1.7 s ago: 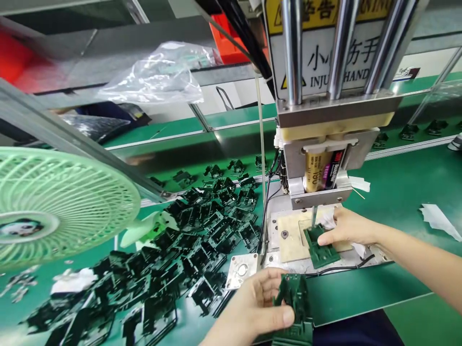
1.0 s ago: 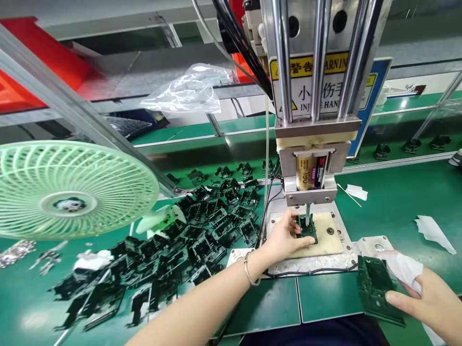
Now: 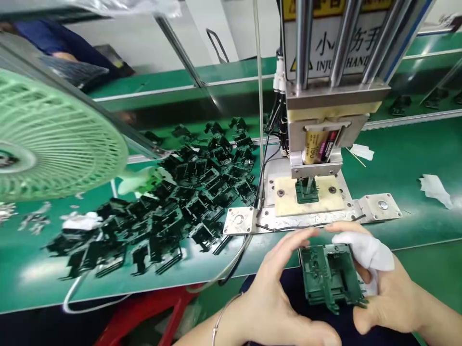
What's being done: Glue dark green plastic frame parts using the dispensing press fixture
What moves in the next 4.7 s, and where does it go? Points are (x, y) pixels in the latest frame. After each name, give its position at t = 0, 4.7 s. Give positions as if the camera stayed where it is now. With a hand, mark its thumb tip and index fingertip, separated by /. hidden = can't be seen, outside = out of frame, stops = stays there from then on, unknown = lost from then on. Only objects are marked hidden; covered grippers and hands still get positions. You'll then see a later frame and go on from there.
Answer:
left hand: (334, 345)/(311, 235) (314, 280)/(305, 231)

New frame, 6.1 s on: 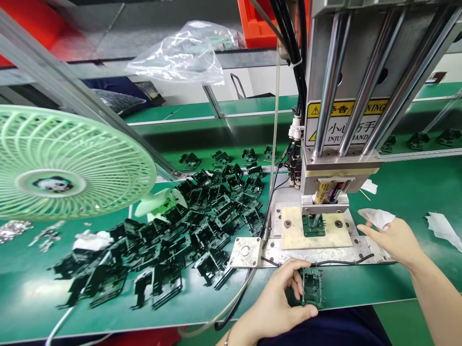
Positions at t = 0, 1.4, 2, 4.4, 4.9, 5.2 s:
dark green plastic frame: (312, 287) (312, 288) (311, 287) (313, 224) stops
dark green plastic frame: hidden hidden hidden hidden (228, 172) (261, 218)
white tissue: (377, 218) (377, 217) (361, 210) hidden hidden hidden
left hand: (317, 316)/(311, 268) (317, 314)/(311, 268) (317, 314)/(307, 265) (285, 139)/(281, 136) (240, 182)/(234, 167) unknown
right hand: (361, 225)/(370, 230) (361, 224)/(369, 230) (338, 231)/(336, 210) unknown

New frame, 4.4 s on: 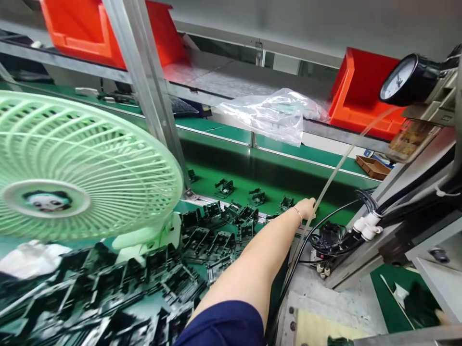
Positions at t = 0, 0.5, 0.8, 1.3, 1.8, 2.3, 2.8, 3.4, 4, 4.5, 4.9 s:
dark green plastic frame: hidden (268, 244) (285, 341) outside outside outside outside outside outside outside outside
left hand: (321, 201)/(317, 195) (284, 271)/(274, 235) unknown

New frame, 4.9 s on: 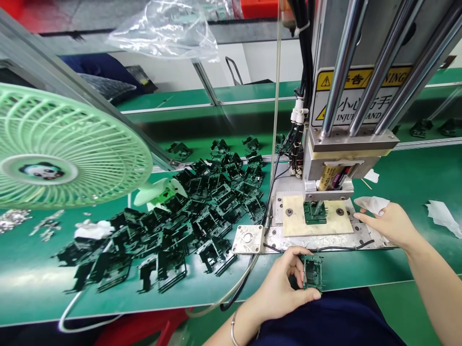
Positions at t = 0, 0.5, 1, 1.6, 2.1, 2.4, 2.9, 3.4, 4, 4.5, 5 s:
dark green plastic frame: (315, 212) (315, 212) (315, 212) (315, 212) (315, 212) (315, 212) (315, 212) (316, 212) (383, 255) (373, 267) (359, 284)
dark green plastic frame: (312, 273) (312, 273) (311, 272) (312, 273) (312, 272) (312, 272) (313, 276) (298, 277) (317, 212) stops
white tissue: (373, 205) (372, 205) (372, 205) (372, 205) (372, 204) (372, 204) (367, 203) (333, 197) (406, 235) (404, 250) (401, 273)
left hand: (321, 299)/(309, 257) (321, 298)/(310, 257) (321, 297)/(309, 257) (320, 297)/(308, 256) (320, 297)/(309, 256) (320, 297)/(309, 256) (322, 299)/(310, 257) (303, 301)/(296, 259) (332, 223)/(315, 202) (274, 251)/(268, 220) (329, 322)/(313, 243)
right hand: (357, 212)/(360, 212) (357, 213)/(360, 213) (357, 212)/(361, 214) (357, 211)/(361, 214) (360, 209)/(355, 209) (360, 209)/(354, 207) (351, 214)/(348, 203) (316, 219)/(325, 212) (382, 253)/(380, 245) unknown

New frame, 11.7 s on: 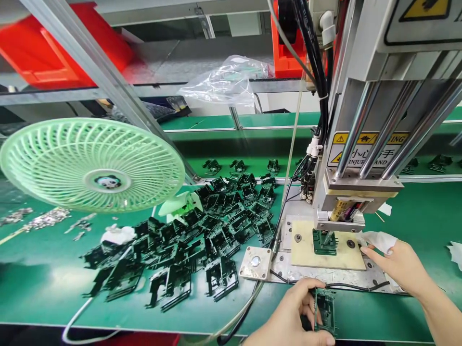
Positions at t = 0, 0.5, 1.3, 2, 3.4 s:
dark green plastic frame: (324, 242) (324, 242) (324, 242) hidden (417, 313)
dark green plastic frame: (324, 310) (325, 311) (324, 311) (311, 313) (327, 237)
white tissue: (380, 241) (380, 241) (380, 241) hidden (457, 310)
left hand: outside/(322, 289) outside/(324, 290) outside/(324, 290) (314, 339)/(304, 288) (298, 275)/(299, 238)

